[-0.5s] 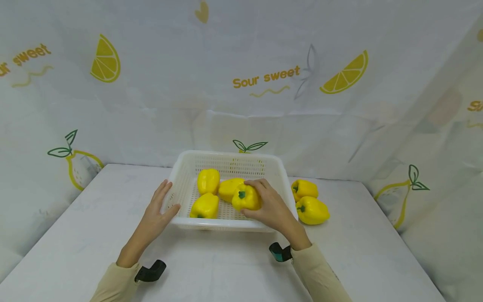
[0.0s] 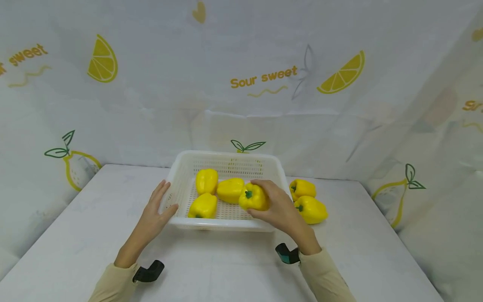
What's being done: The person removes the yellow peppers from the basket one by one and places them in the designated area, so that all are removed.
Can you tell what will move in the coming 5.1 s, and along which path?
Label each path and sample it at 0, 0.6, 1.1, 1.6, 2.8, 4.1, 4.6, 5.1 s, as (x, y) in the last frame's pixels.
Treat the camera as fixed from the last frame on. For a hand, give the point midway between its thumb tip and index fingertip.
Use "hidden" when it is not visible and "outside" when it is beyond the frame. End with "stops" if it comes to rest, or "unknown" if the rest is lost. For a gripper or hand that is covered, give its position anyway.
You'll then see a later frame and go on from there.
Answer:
yellow bell pepper: (254, 197) (266, 197) (279, 197) (286, 199) (303, 207) (317, 224) (317, 228) (317, 233)
right hand: (255, 197) (268, 198) (283, 198) (288, 198) (306, 205) (318, 223) (320, 230) (320, 234)

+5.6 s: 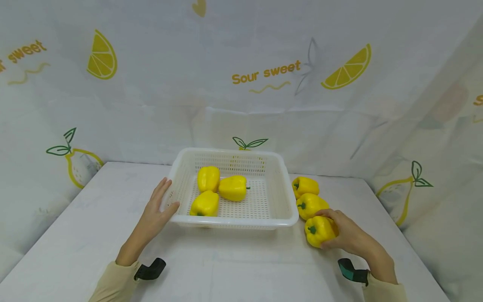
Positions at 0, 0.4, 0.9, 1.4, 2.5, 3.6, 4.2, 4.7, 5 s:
right hand: (325, 232) (326, 233) (325, 233) (325, 227) (308, 213) (272, 202) (257, 202) (251, 201) (247, 200)

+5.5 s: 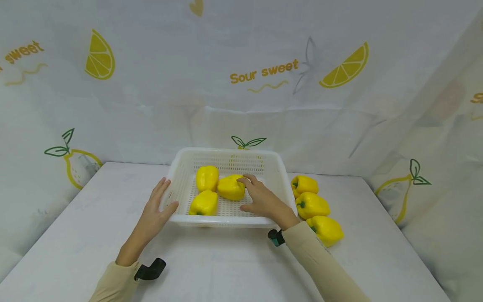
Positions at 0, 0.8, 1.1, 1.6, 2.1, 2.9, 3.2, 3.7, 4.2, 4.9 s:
yellow bell pepper: (232, 187) (233, 189) (235, 190) (236, 191) (238, 194) (242, 200) (242, 201) (243, 199) (244, 196) (250, 188)
right hand: (243, 196) (244, 195) (243, 195) (247, 196) (247, 198) (242, 199) (242, 201) (241, 199) (243, 196) (251, 188)

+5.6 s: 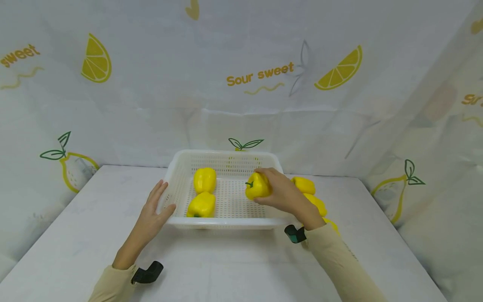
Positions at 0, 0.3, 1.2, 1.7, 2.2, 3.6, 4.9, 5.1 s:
yellow bell pepper: (259, 186) (264, 184) (280, 172) (294, 169) (301, 172) (327, 179) (328, 188) (327, 189)
right hand: (260, 186) (266, 183) (285, 171) (298, 169) (305, 170) (332, 178) (332, 188) (332, 188)

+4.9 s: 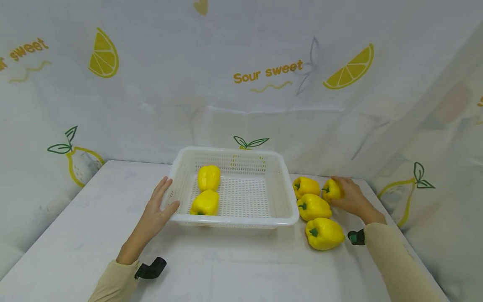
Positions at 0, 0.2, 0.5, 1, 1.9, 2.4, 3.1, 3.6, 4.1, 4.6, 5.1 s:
right hand: (338, 190) (338, 189) (337, 189) (338, 189) (334, 186) (328, 184) (313, 183) (303, 183) (292, 184) (279, 189) (264, 197)

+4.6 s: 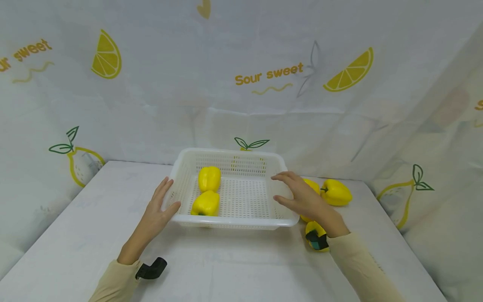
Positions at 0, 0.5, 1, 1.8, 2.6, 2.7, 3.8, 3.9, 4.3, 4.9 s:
right hand: (279, 190) (265, 198) (255, 201) (238, 200) (227, 204) (226, 204) (213, 208) (213, 207) (213, 204) (216, 203)

